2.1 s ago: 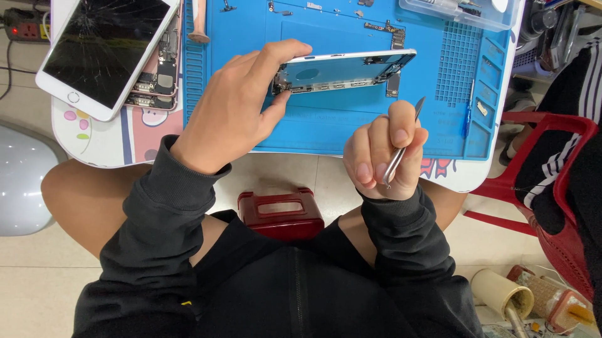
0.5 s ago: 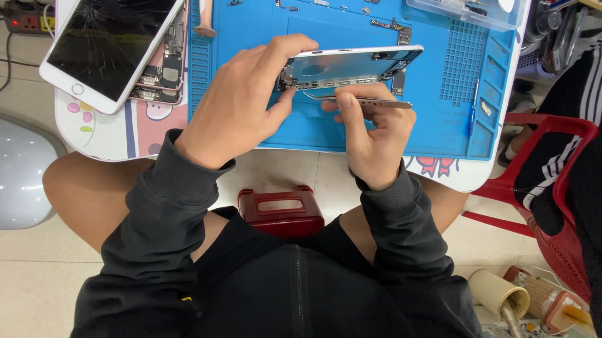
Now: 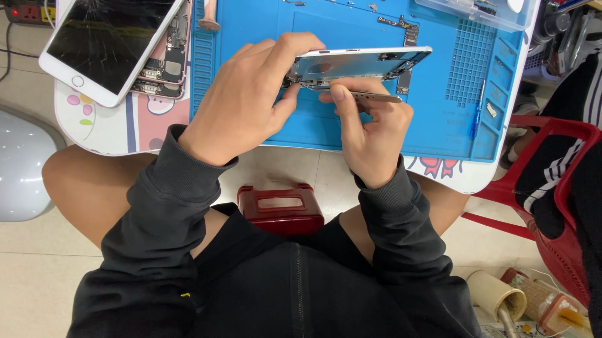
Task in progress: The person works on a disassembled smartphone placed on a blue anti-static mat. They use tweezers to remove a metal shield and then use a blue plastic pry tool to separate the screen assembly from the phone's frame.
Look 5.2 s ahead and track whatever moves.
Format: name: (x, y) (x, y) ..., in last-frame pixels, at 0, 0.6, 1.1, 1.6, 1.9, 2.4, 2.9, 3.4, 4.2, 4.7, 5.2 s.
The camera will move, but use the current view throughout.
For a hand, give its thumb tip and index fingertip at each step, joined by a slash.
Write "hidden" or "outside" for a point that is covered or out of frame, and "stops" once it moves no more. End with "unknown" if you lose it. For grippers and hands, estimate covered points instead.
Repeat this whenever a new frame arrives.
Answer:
curved metal tweezers: (352, 93) (351, 94) (357, 94) (354, 94) (353, 94) (391, 115) (488, 117) (455, 122) stops
small blue screwdriver: (479, 111) (479, 111) (479, 111) (479, 111) (479, 111) (479, 111) hidden hidden (478, 110) (360, 88) (327, 66)
left hand: (290, 82)/(315, 52) (292, 83)/(313, 54) (288, 83)/(313, 56) (289, 83)/(312, 55) (289, 83)/(312, 55) (290, 83)/(313, 52) (298, 81)/(313, 42) (297, 80)/(309, 36) (298, 79)/(312, 40) (296, 80)/(318, 44) (294, 82)/(316, 46)
right hand: (340, 88)/(331, 90) (336, 89)/(329, 89) (342, 87)/(332, 91) (341, 89)/(335, 86) (340, 88)/(331, 89) (382, 110)/(372, 101) (489, 117)/(482, 98) (450, 128)/(468, 108) (494, 122)/(501, 124) (355, 87)/(354, 77) (323, 68)/(342, 56)

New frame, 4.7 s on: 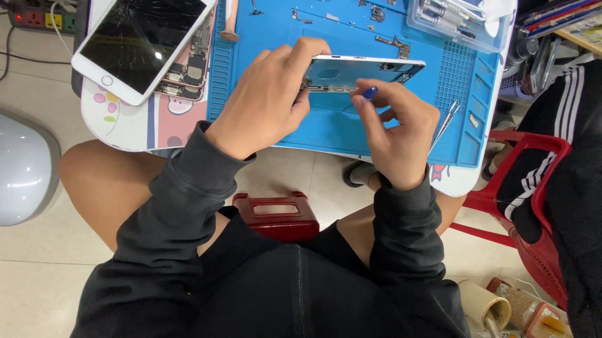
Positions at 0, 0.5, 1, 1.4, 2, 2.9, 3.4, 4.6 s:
small blue screwdriver: (363, 96) (337, 75) (337, 79) (334, 78) (333, 78) (332, 77) (331, 77) (329, 70)
right hand: (359, 94)/(358, 86) (331, 77)/(350, 67) (328, 77)/(348, 68) (326, 78)/(344, 70) (323, 76)/(340, 71) (322, 78)/(340, 69) (321, 78)/(340, 70) (323, 67)/(334, 65)

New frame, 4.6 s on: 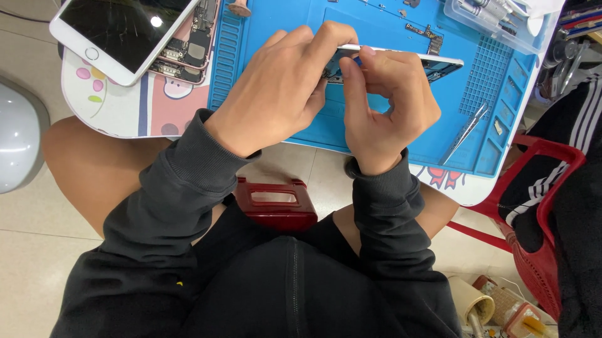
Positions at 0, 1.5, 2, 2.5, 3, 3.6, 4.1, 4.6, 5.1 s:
right hand: (349, 57)/(363, 58) (350, 56)/(355, 53) (354, 70)/(350, 63) (352, 66)/(352, 59) (348, 58)/(360, 53) (351, 53)/(355, 53) (353, 55)/(363, 55) (344, 58)/(349, 62) (353, 58)/(360, 51)

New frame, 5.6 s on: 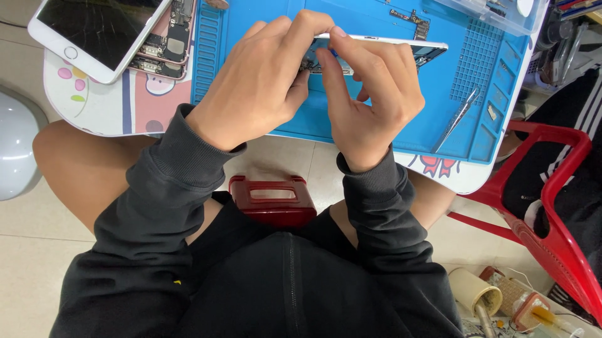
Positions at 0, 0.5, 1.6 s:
silver phone housing: (374, 54) (365, 50) (413, 71)
small blue screwdriver: (331, 52) (470, 90) hidden
left hand: (298, 67)/(325, 40) (315, 53)/(331, 12) (363, 76)/(378, 18)
right hand: (329, 43)/(333, 41) (503, 79)/(506, 43) (370, 100)/(369, 106)

